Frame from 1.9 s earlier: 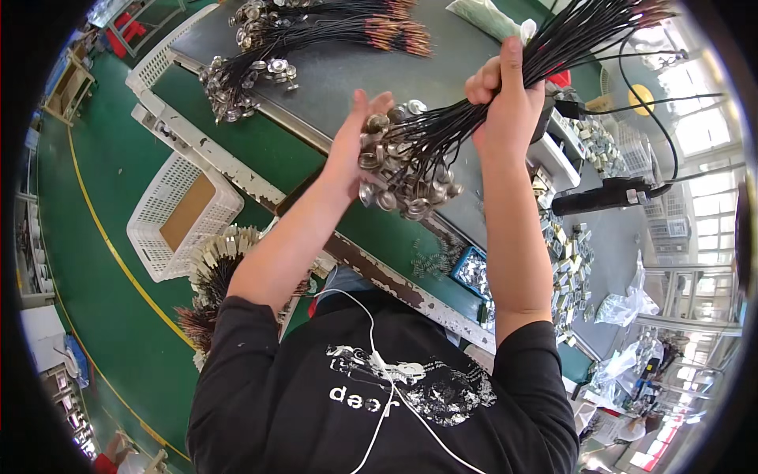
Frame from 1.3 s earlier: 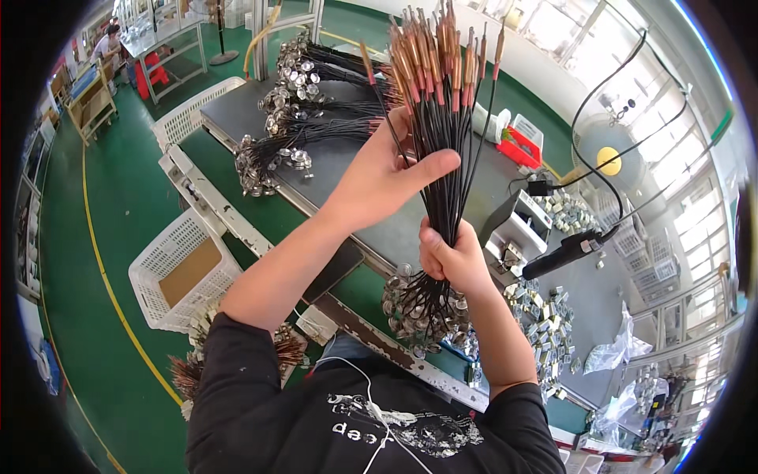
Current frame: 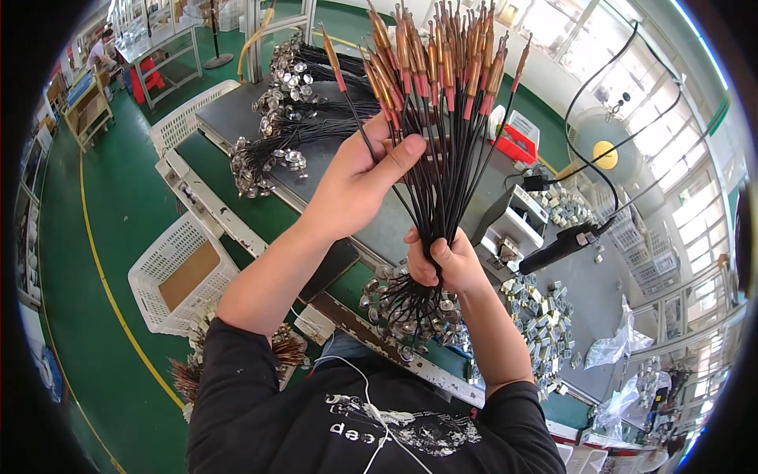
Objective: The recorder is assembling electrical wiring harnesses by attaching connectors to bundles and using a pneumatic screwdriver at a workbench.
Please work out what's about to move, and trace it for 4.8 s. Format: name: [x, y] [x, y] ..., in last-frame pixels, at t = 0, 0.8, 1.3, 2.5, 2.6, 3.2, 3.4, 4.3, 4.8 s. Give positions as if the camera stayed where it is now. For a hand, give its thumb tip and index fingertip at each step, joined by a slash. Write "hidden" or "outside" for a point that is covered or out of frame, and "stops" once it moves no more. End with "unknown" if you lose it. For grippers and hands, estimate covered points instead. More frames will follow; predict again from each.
bundle of black wires with copper tips and metal caps: [437, 201] [423, 202] [421, 205] [476, 176] [481, 178] [481, 190] [473, 190] [464, 195] [456, 208]
left hand: [417, 142]/[428, 113] [434, 152]/[412, 110] [427, 155]/[417, 124] [426, 194]/[419, 163] [421, 218]/[413, 194] [403, 211]/[401, 202] [392, 216]/[391, 207] [411, 232]/[411, 218] [388, 150]/[402, 138]
right hand: [443, 244]/[401, 237] [406, 230]/[393, 228] [407, 233]/[392, 230] [452, 150]/[444, 155] [467, 146]/[456, 151] [482, 147]/[471, 169] [476, 141]/[468, 168] [463, 139]/[463, 159] [436, 235]/[431, 223]

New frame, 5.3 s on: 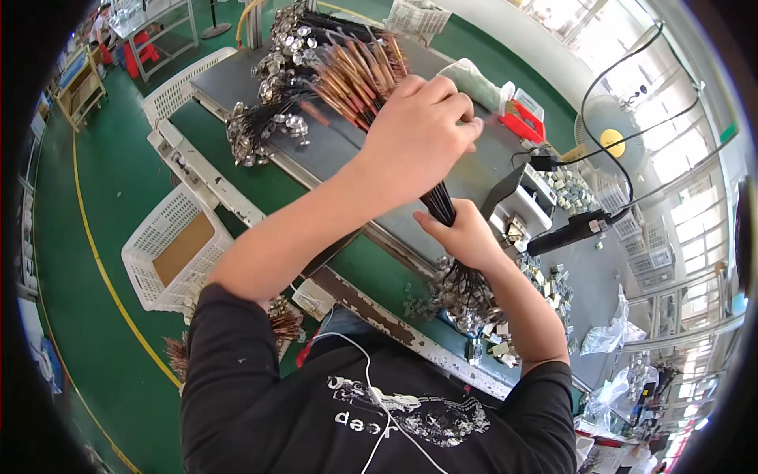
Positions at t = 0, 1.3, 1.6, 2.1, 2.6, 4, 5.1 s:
bundle of black wires with copper tips and metal caps: [429, 190] [463, 233] [477, 284] [507, 232] [407, 192] [410, 235] [412, 235]
left hand: [464, 145]/[471, 127] [468, 210]/[494, 180] [440, 278]/[449, 254] [454, 268]/[461, 224] [395, 227]/[397, 212] [431, 211]/[438, 200] [446, 214]/[456, 212]
right hand: [417, 213]/[440, 229] [446, 262]/[462, 274] [483, 299]/[488, 293] [487, 220]/[485, 232] [472, 252]/[479, 223] [424, 301]/[423, 288] [435, 325]/[441, 299]

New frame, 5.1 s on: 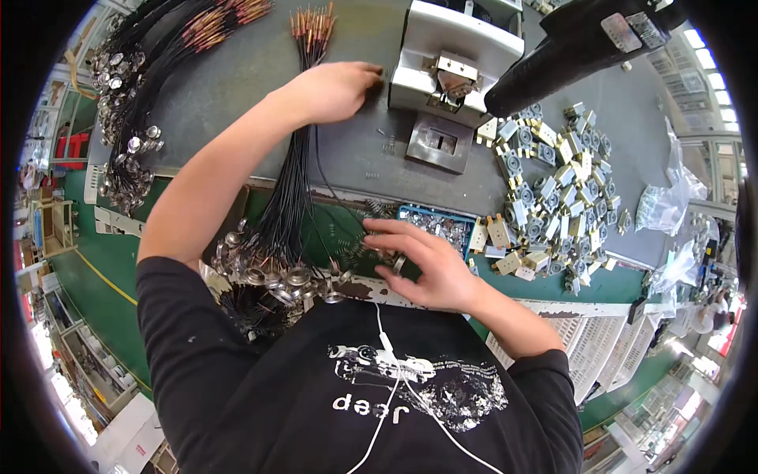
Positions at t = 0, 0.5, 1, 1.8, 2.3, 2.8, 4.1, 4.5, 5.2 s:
bundle of black wires with copper tips and metal caps: [296, 160] [296, 160] [296, 160] [296, 160] [309, 175] [315, 154] stops
single black wire with round metal cap: [324, 184] [328, 187] [331, 193] [348, 174] [367, 167] [373, 181] [354, 207] [358, 203] [375, 184]
left hand: [358, 94]/[376, 82] [307, 218]/[319, 201] [317, 194]/[332, 187] [291, 198]/[291, 185] [330, 175]/[335, 124] [387, 198]/[397, 190] [360, 228]/[363, 221] [367, 226]/[375, 219] [394, 214]/[401, 204]
right hand: [382, 276]/[369, 245] [384, 276]/[386, 244] [383, 301]/[371, 234] [417, 208]/[416, 201] [424, 227]/[421, 224] [450, 208]/[449, 178] [420, 190]/[400, 166] [440, 165]/[425, 147] [452, 141]/[447, 120]

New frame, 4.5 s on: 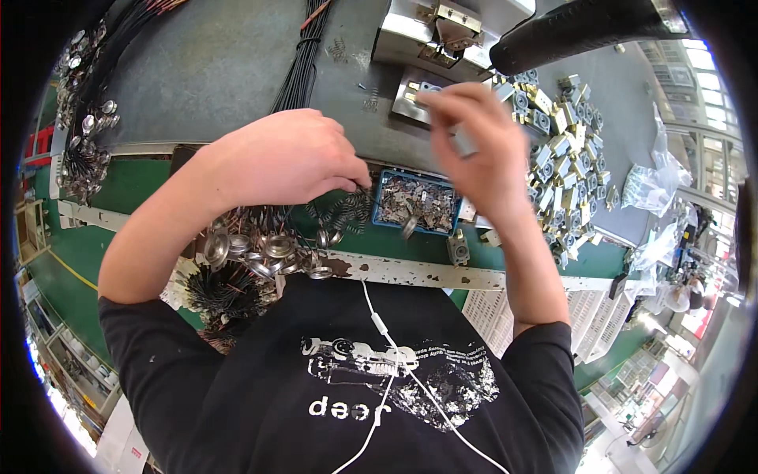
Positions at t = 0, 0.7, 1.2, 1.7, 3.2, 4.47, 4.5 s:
single black wire with round metal cap: [338, 166] [356, 145] [373, 143] [390, 120] [365, 125] [357, 87] [356, 85]
black hanging power screwdriver: [583, 30] [583, 30] [583, 30] [583, 30] [583, 30] [622, 60] [620, 51]
left hand: [348, 193]/[357, 184] [378, 180]/[386, 168] [389, 166]/[392, 154] [393, 133]/[414, 127] [401, 150]/[393, 128] [418, 103]/[446, 89] [418, 104]/[445, 90]
right hand: [435, 125]/[419, 103] [446, 101]/[443, 76] [459, 163]/[464, 122] [463, 158]/[456, 127] [425, 163]/[413, 138] unknown

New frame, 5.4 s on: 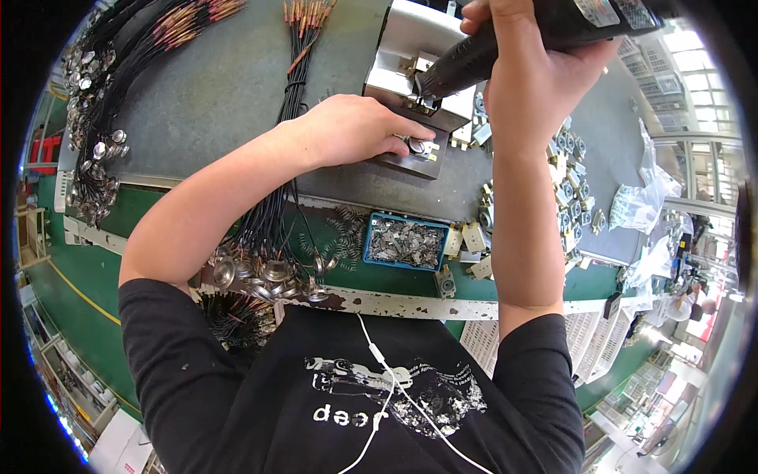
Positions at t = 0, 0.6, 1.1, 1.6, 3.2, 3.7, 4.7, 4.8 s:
black hanging power screwdriver: [539, 30] [500, 39] [564, 90] [549, 84] [577, 67] [562, 52] [521, 31] [513, 31]
left hand: [401, 151]/[425, 140] [401, 151]/[425, 139] [402, 152]/[423, 135] [403, 151]/[424, 135] [400, 250]/[402, 244] [402, 249]/[407, 243] [411, 233]/[414, 226] [410, 232]/[412, 224]
right hand: outside outside [516, 45]/[528, 44] [497, 46]/[510, 43] [570, 4]/[580, 17] [529, 2]/[556, 5] outside outside

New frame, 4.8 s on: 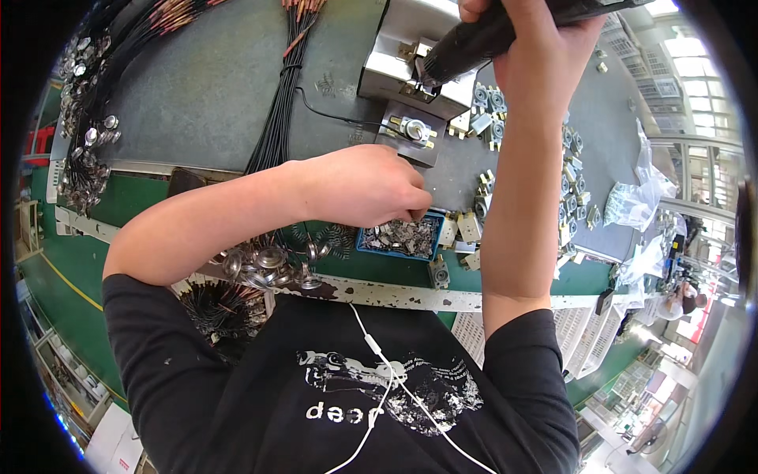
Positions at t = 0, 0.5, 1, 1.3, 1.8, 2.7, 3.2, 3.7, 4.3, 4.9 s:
single black wire with round metal cap: [332, 116] [343, 120] [349, 121] [351, 119] [348, 122] [345, 126] [344, 137] [236, 33] [254, 33] [254, 33]
grey thermostat switch block with brass terminals: [415, 129] [416, 130] [414, 134] [415, 133] [413, 131] [414, 135] [412, 148] outside [267, 7] [267, 7]
black hanging power screwdriver: [515, 21] [554, 61] [568, 93] [540, 77] [485, 56] [482, 68] [560, 84] [587, 80] [571, 35] [571, 35]
silver screw feeder machine: [420, 50] [420, 50] [420, 50] [420, 50] [420, 50] [420, 50] [420, 50] [420, 50] [436, 42] [435, 59]
small metal clip: [422, 213] [400, 134] hidden hidden hidden hidden hidden hidden hidden hidden
left hand: [405, 220]/[407, 212] [395, 139]/[394, 131] [390, 138]/[389, 129] [388, 136]/[390, 129] [391, 133]/[390, 120] [391, 138]/[389, 115] [394, 156]/[417, 141] outside [363, 48]/[372, 26] [377, 19]/[376, 18]
right hand: outside outside [507, 4]/outside [466, 12]/[558, 3] [415, 20]/outside [404, 43]/outside [527, 50]/[576, 30] [644, 121]/[612, 45] [494, 34]/[508, 11] [536, 114]/[541, 85]

